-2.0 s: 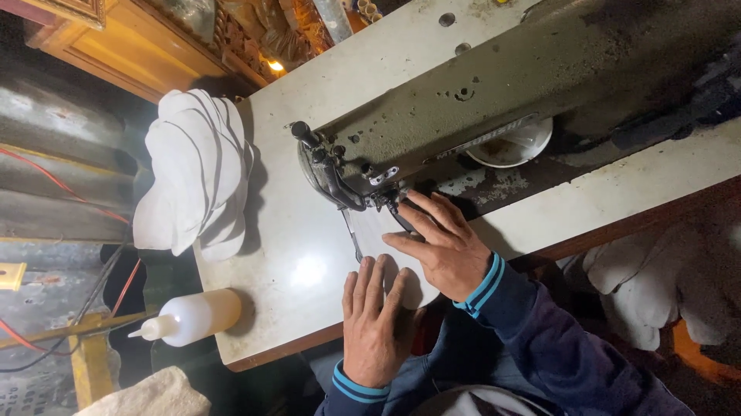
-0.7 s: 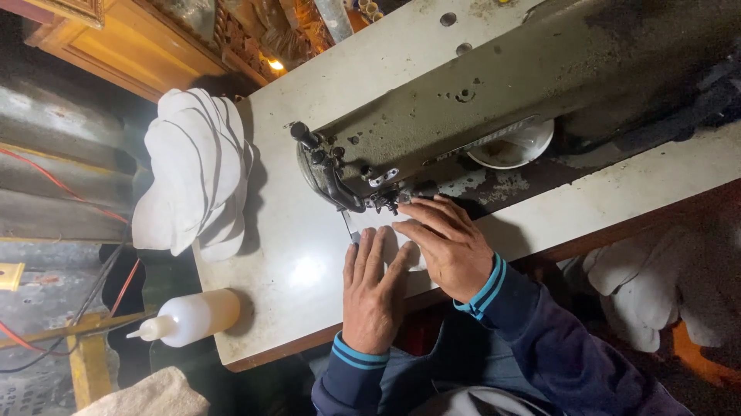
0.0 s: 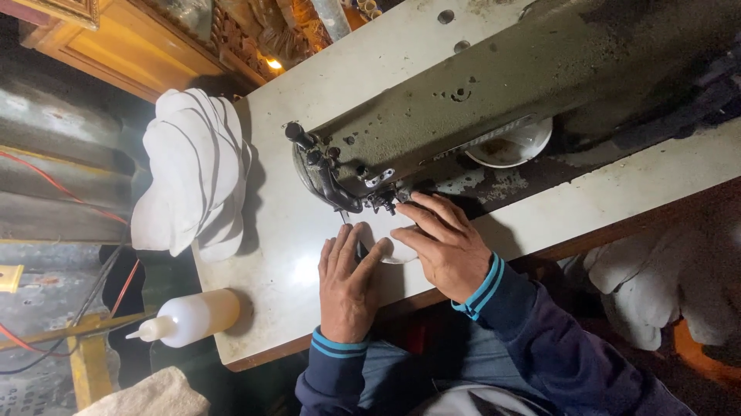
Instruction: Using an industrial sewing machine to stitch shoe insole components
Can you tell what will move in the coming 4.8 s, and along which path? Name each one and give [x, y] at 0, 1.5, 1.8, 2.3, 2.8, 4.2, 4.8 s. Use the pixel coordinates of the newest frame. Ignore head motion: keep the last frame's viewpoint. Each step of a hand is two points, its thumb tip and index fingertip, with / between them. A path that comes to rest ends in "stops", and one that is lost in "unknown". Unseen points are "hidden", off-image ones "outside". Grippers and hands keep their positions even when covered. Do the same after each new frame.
white fabric insole: [370, 215] [360, 194] [360, 174] [351, 175] [346, 177] [337, 136] [298, 149]
white fabric insole: hidden hidden hidden hidden hidden [638, 291] [430, 280]
left hand: [370, 265]/[383, 242] [362, 227]/[353, 203] [361, 222]/[351, 195] [355, 213]/[351, 187] [345, 210]/[341, 180] [315, 181]/[318, 155] [272, 199]/[269, 178]
right hand: [415, 237]/[395, 232] [401, 238]/[394, 220] [399, 239]/[393, 219] [518, 316]/[515, 315] [630, 291]/[662, 283] [652, 314]/[635, 283] [441, 246]/[449, 238]

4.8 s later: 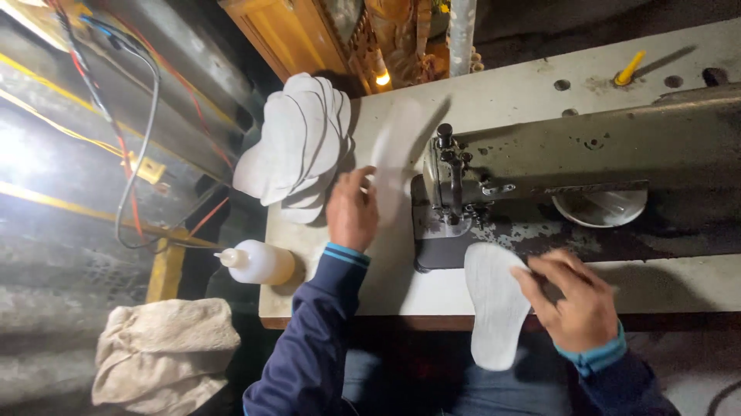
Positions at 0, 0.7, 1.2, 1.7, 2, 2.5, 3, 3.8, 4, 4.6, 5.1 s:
white fabric insole: [394, 156] [299, 139] stops
white fabric insole: [497, 304] [506, 295] [514, 290] [517, 288] stops
plastic squeeze bottle of oil: [262, 263] [262, 263] [262, 267] [355, 278] [388, 268] [403, 252] [412, 253] [415, 246] [417, 245] [423, 248] [340, 266]
left hand: [366, 188]/[372, 170] [324, 283]/[315, 272] [287, 273]/[238, 272] [377, 299]/[343, 252] [403, 291]/[384, 243] [416, 274]/[404, 226] [422, 274]/[412, 228] [423, 265]/[413, 219] [425, 264]/[416, 219] [430, 269]/[416, 224] [339, 289]/[328, 258]
right hand: [518, 277]/[527, 272] [535, 258]/[540, 246] [539, 252]/[549, 243] [540, 257]/[554, 245] [541, 253]/[550, 250] [542, 252]/[548, 240] [541, 253]/[550, 244] [542, 253]/[551, 245] [543, 254]/[556, 246] [544, 254]/[558, 243] [542, 251]/[544, 234]

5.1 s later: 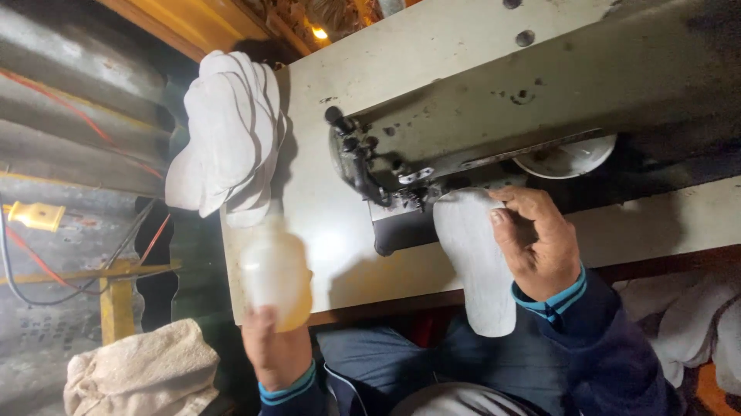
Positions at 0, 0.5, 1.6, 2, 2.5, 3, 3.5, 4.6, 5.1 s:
white fabric insole: [478, 261] [476, 263] [417, 296] [405, 282] [407, 281] [407, 282] [407, 283] [400, 279] [404, 269]
plastic squeeze bottle of oil: [276, 277] [213, 274] [210, 260] stops
left hand: [274, 306]/[265, 268] [231, 285]/[196, 269] [391, 268]/[403, 244] [389, 250]/[400, 227] [389, 253]/[402, 226] [391, 255]/[400, 227] [391, 255]/[401, 227] [385, 253]/[395, 226] [388, 254]/[395, 224]
right hand: [497, 216]/[496, 197] [496, 214]/[497, 196] [420, 230]/[414, 218] [449, 236]/[441, 215] [561, 247]/[553, 233] [632, 232]/[624, 229] [692, 202]/[687, 206] [671, 134]/[697, 147] [604, 148]/[668, 172]

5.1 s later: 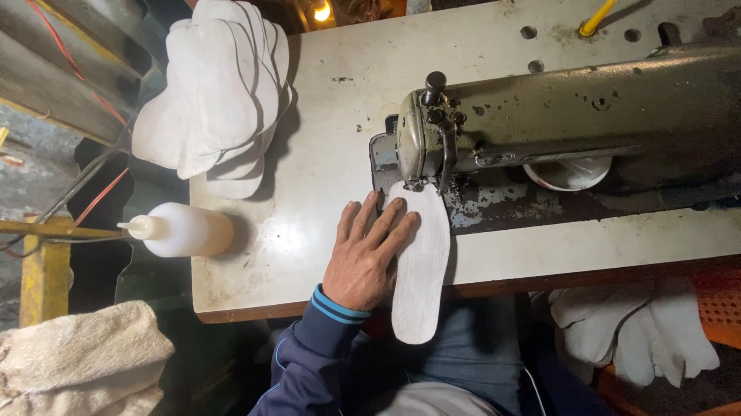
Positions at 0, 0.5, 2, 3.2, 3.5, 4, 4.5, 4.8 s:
white fabric insole: [420, 261] [426, 245] [421, 211] [411, 150] [408, 148] [358, 199] [420, 229] [425, 235]
left hand: [403, 245]/[416, 215] [393, 242]/[414, 214] [411, 240]/[399, 200] [398, 197]/[403, 162] [393, 197]/[394, 163] [401, 232]/[388, 198] [434, 278]/[432, 250] [459, 281]/[457, 258]
right hand: [728, 152]/outside [467, 279]/[448, 254] [421, 258]/[420, 231] [419, 247]/[429, 211] [420, 246]/[433, 208] [427, 244]/[438, 206] [449, 232]/[444, 209] [454, 235]/[441, 216]

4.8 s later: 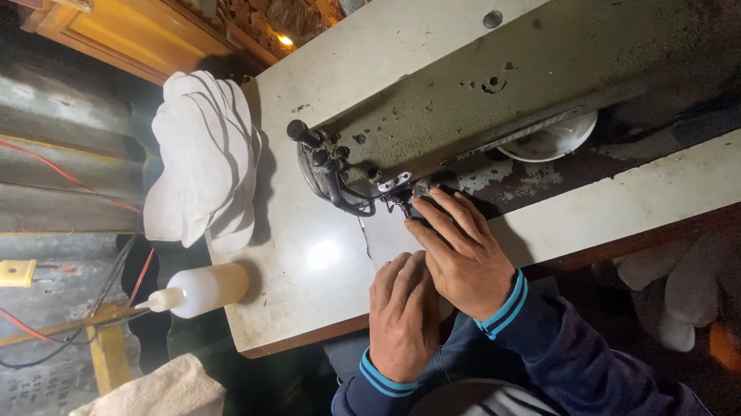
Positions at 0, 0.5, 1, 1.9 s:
white fabric insole: [394, 248] [394, 238] [388, 225] [374, 209]
left hand: [437, 289]/[431, 266] [415, 284]/[397, 246] [391, 264]/[381, 228] [368, 227]/[363, 203]
right hand: [427, 240]/[408, 223] [425, 242]/[407, 227] [418, 243]/[407, 227] [397, 259]/[393, 232]

